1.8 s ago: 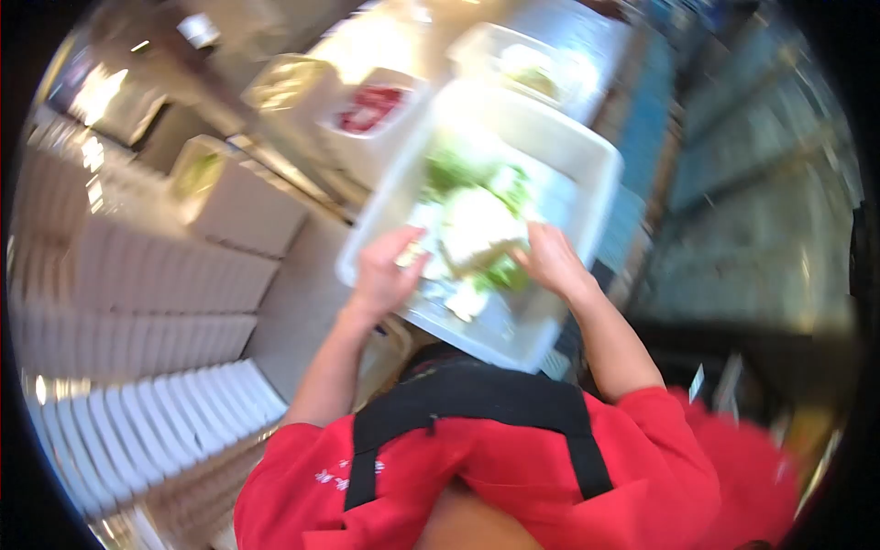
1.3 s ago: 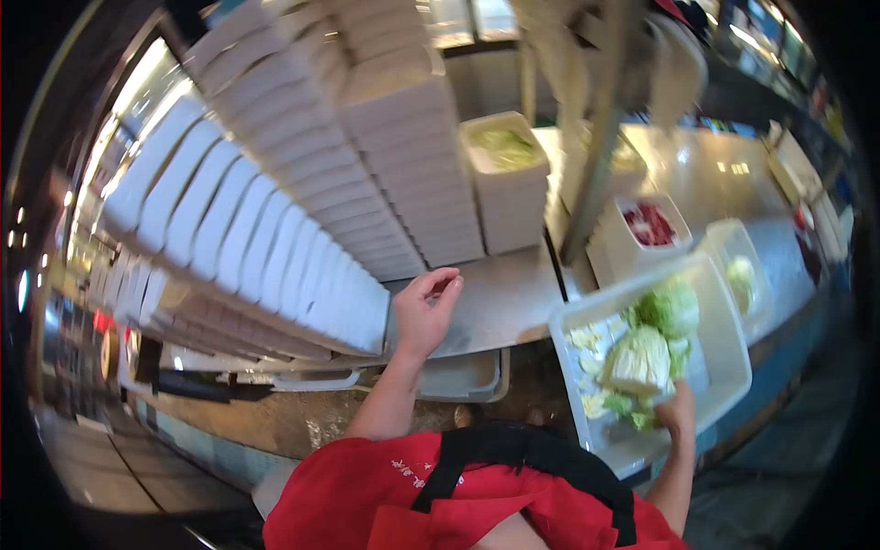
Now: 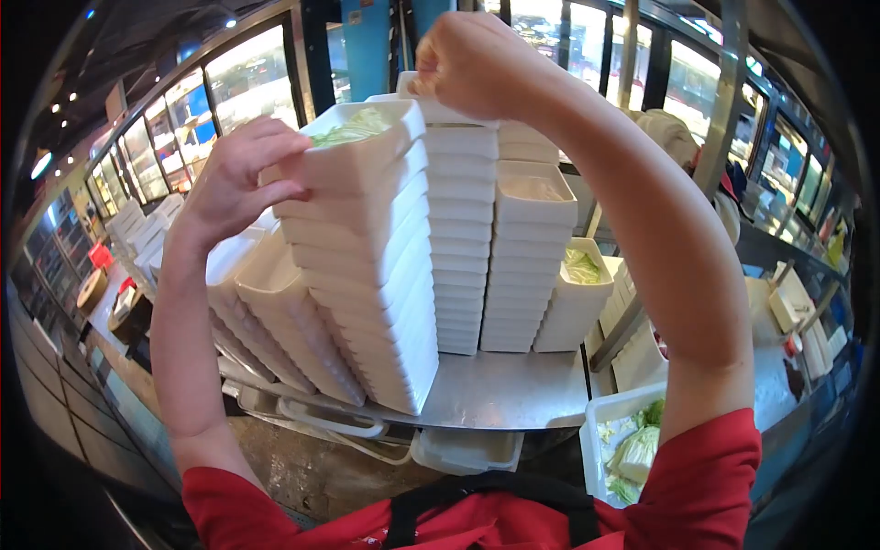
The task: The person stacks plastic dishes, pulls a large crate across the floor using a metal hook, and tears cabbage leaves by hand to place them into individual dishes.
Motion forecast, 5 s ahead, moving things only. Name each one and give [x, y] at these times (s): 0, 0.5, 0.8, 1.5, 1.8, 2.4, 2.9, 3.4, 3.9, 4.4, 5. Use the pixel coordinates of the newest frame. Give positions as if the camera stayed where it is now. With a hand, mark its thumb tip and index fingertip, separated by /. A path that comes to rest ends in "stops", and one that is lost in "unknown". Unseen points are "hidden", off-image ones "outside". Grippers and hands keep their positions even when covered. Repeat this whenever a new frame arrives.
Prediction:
white plastic dish: [357, 144] [527, 168] [639, 271] [596, 253] [598, 255] [594, 263] stops
cabbage leaf: [351, 129] [552, 145] [650, 276] [600, 256] [601, 260] [591, 262] stops
cabbage leaf: hidden hidden hidden hidden hidden [665, 461] [680, 459] [704, 462] [694, 448] [687, 451] [670, 419]
left hand: [293, 191]/[305, 147] [475, 237]/[532, 183] [622, 318]/[640, 298] [584, 281]/[593, 264] [587, 285]/[597, 266] [615, 309]/[627, 289] [630, 433]/[642, 419] [649, 447]/[661, 432] [672, 452]/[675, 437] [666, 444]/[670, 439] [650, 426]/[654, 411]
right hand: [425, 80]/[437, 78] [689, 264]/[691, 257] [723, 366]/[721, 358] [691, 461]/[693, 453] [657, 472]/[669, 450] [666, 447]/[670, 443] [683, 452]/[687, 434] [710, 454]/[717, 430] [709, 438]/[715, 428] [681, 465]/[702, 429] [654, 429]/[657, 413]

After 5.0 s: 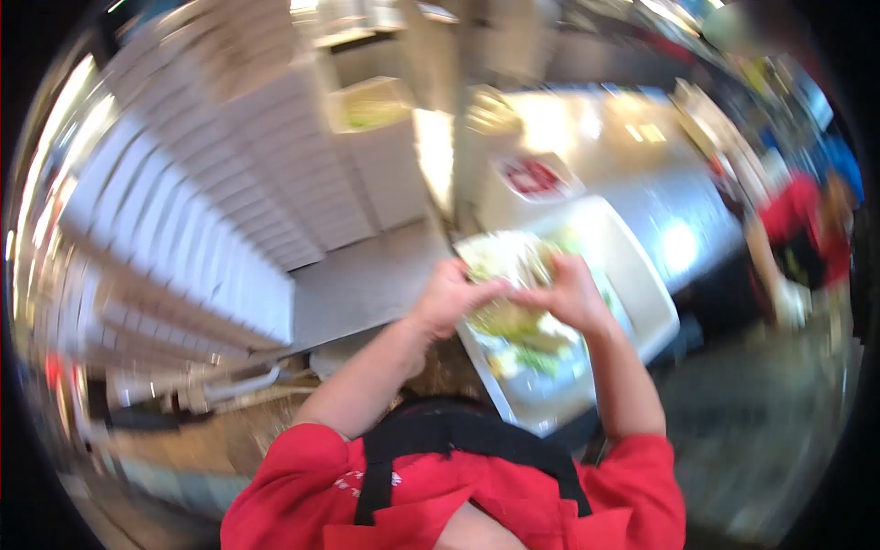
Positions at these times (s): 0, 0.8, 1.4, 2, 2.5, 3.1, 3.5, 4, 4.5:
white plastic dish: [99, 176] [99, 176] [59, 232] [257, 119] [358, 92] [352, 99] hidden hidden hidden
white plastic dish: hidden hidden hidden [107, 200] [107, 200] [79, 195] [362, 89] [390, 69] [381, 80]
cabbage leaf: [520, 275] [92, 143] [133, 130] [228, 115] [353, 97] [347, 100] hidden hidden hidden
cabbage leaf: [492, 286] [153, 362] [126, 361] [63, 200] [100, 206] [218, 130] [359, 86] hidden hidden
left hand: [504, 287]/[507, 265] [149, 347]/[149, 338] [117, 355]/[116, 330] [59, 191]/[64, 162] [89, 195]/[89, 154] [84, 276]/[71, 249] [369, 161]/[365, 127] [398, 109]/[397, 86] [503, 257]/[511, 226]
right hand: [510, 291]/[514, 267] [71, 139]/[84, 123] [72, 249]/[72, 216] [321, 170]/[301, 132] [385, 131]/[384, 119] [412, 154]/[411, 132] [556, 301]/[564, 287] [618, 359]/[623, 352] [539, 336]/[553, 290]

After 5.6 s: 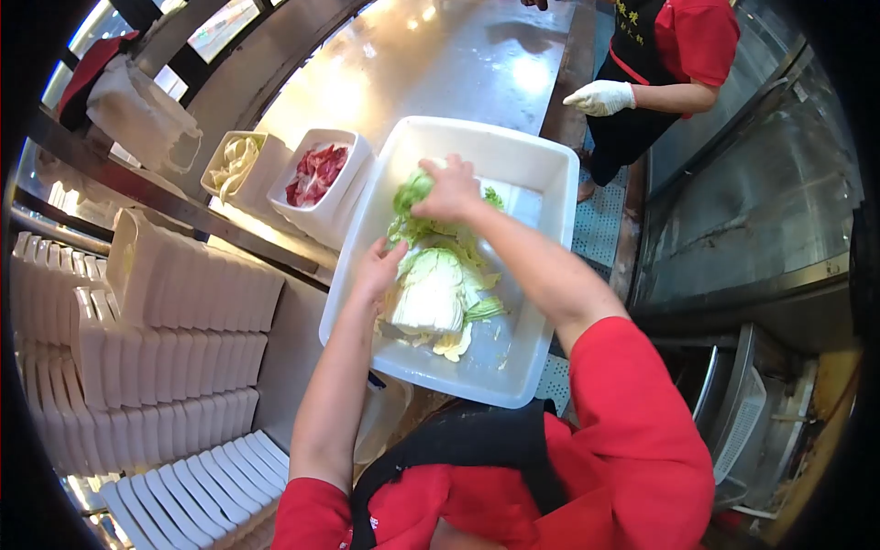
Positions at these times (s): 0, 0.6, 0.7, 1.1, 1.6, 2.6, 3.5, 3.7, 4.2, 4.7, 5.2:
white plastic dish: [124, 517] [124, 517] [124, 517] [124, 517] [124, 517] [124, 517] hidden [112, 506] [94, 284] [112, 258] [112, 248]
cabbage leaf: hidden hidden hidden hidden [314, 297] hidden hidden [99, 502] [88, 282] [104, 258] [106, 250]
cabbage leaf: hidden hidden hidden hidden [344, 369] outside [292, 548] outside hidden [143, 536] [148, 529]
green cabbage head: [426, 199] [464, 252] [466, 258] [446, 256] [493, 290] stops
left hand: [405, 240]/[383, 239] [458, 311]/[424, 235] [459, 324]/[427, 242] [435, 341]/[403, 247] [310, 380]/[306, 321] outside outside/[246, 525] outside/[230, 545] unknown
right hand: [420, 215]/[427, 163] [468, 285]/[462, 233] [474, 302]/[470, 245] [495, 332]/[475, 252] [326, 334]/[290, 288] unknown

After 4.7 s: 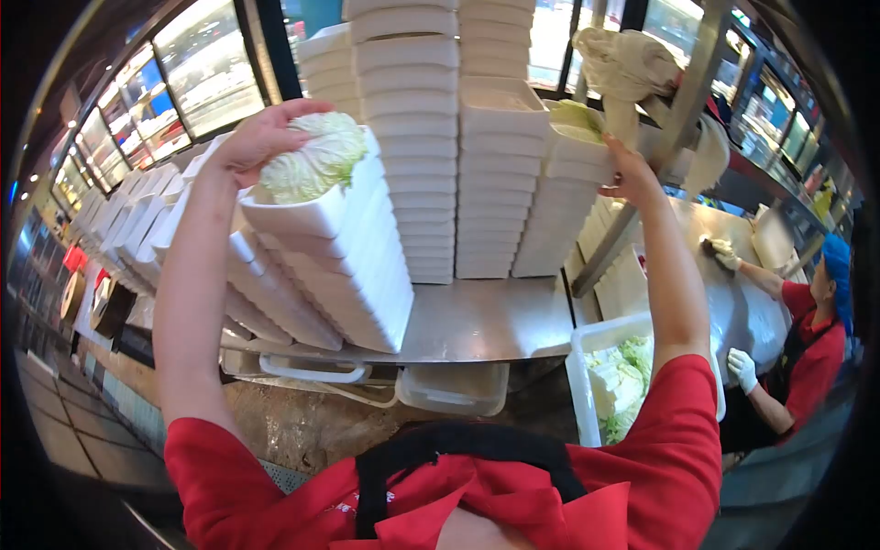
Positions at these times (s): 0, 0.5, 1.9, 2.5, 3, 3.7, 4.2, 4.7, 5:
white plastic dish: [311, 192] [311, 192] [590, 96] [581, 105] [575, 111] stops
cabbage leaf: [312, 159] [325, 171] [608, 98] hidden hidden hidden [565, 107] [565, 107] hidden
cabbage leaf: hidden hidden hidden hidden [620, 422] [638, 348] [479, 293] [315, 175] [325, 165]
cabbage leaf: hidden hidden hidden hidden hidden hidden [441, 248] [224, 142] [159, 192]
left hand: [311, 147]/[334, 116] [304, 175]/[337, 142] [592, 134]/[600, 117] [541, 98]/[548, 73] [613, 367]/[633, 352] [650, 357]/[649, 337] [450, 264]/[449, 233] [243, 151]/[242, 130] [174, 188]/[181, 179]
right hand: [603, 138]/[603, 145] [608, 132]/[600, 140] [722, 376]/[722, 367] [714, 361]/[717, 351] [641, 434]/[648, 400] [653, 359]/[675, 317] [477, 278]/[464, 258] [274, 151]/[288, 142] [292, 153]/[306, 147]

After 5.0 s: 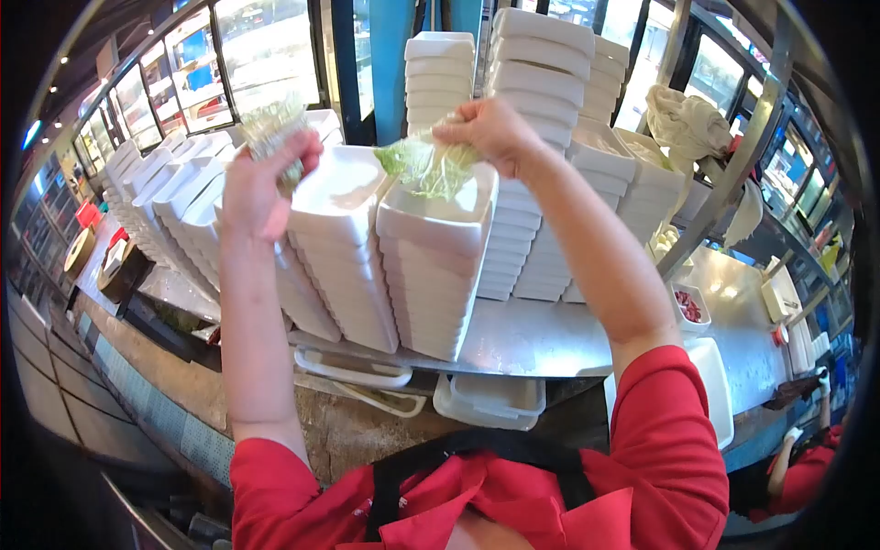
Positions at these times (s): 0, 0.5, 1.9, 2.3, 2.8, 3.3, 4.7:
white plastic dish: [437, 199] [447, 187] [652, 165] stops
white plastic dish: hidden hidden [573, 199] [674, 132] [602, 112] hidden [609, 126]
cabbage leaf: [430, 162] [431, 189] [642, 155] [642, 155] hidden hidden hidden
cabbage leaf: [276, 135] [303, 185] [554, 203] hidden hidden hidden hidden
cabbage leaf: hidden hidden hidden hidden [682, 443] [719, 391] [458, 226]
left hand: [302, 135]/[306, 129] [290, 167]/[305, 159] [530, 257]/[546, 227] [642, 141]/[641, 118] [576, 97]/[583, 76] [686, 371]/[677, 382] [377, 286]/[355, 258]
right hand: [433, 140]/[441, 138] [420, 242]/[428, 225] [671, 191]/[672, 169] [732, 330]/[738, 316] [695, 434]/[702, 421] [720, 390]/[720, 390] [440, 284]/[444, 265]

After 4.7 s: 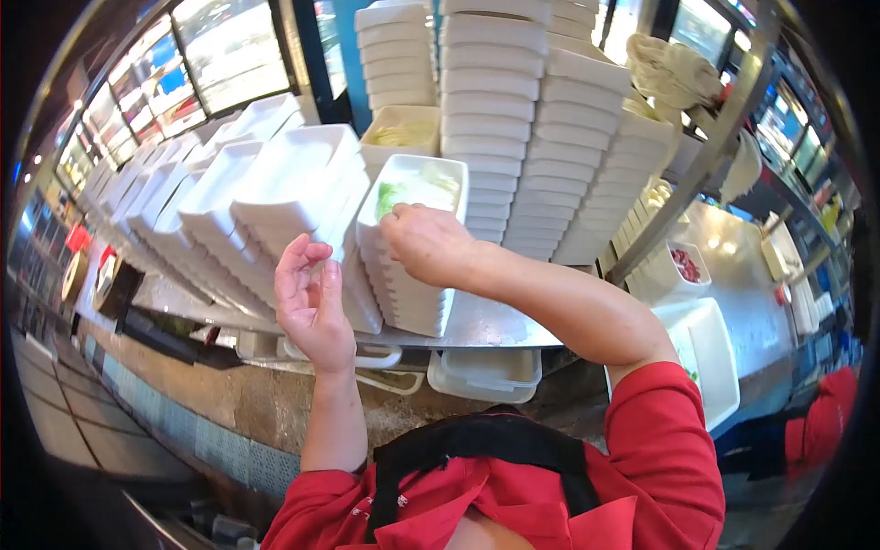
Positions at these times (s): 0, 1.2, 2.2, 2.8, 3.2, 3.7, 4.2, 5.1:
white plastic dish: [415, 197] hidden [649, 116] [649, 116] [649, 116] [649, 116] [649, 116] hidden
white plastic dish: hidden [402, 225] [402, 225] [402, 225] [402, 225] [402, 225] [452, 216] [647, 81]
cabbage leaf: hidden hidden [646, 420] [650, 344] [546, 275] [405, 224] [451, 212] hidden
cabbage leaf: hidden hidden hidden [643, 321] [450, 293] [374, 356] [403, 325] [544, 229]
left hand: [329, 266]/[302, 239] [483, 300]/[479, 279] [654, 393]/[668, 382] [648, 317]/[649, 298] [452, 296]/[445, 264] [341, 347]/[366, 325] [387, 334]/[376, 289] [531, 228]/[515, 168]
right hand: [404, 256]/[408, 236] [702, 209]/[705, 199] [652, 408]/[661, 396] [669, 340]/[674, 314] [566, 259]/[561, 253] [406, 214]/[414, 195] [466, 272]/[468, 261] [657, 105]/[654, 93]

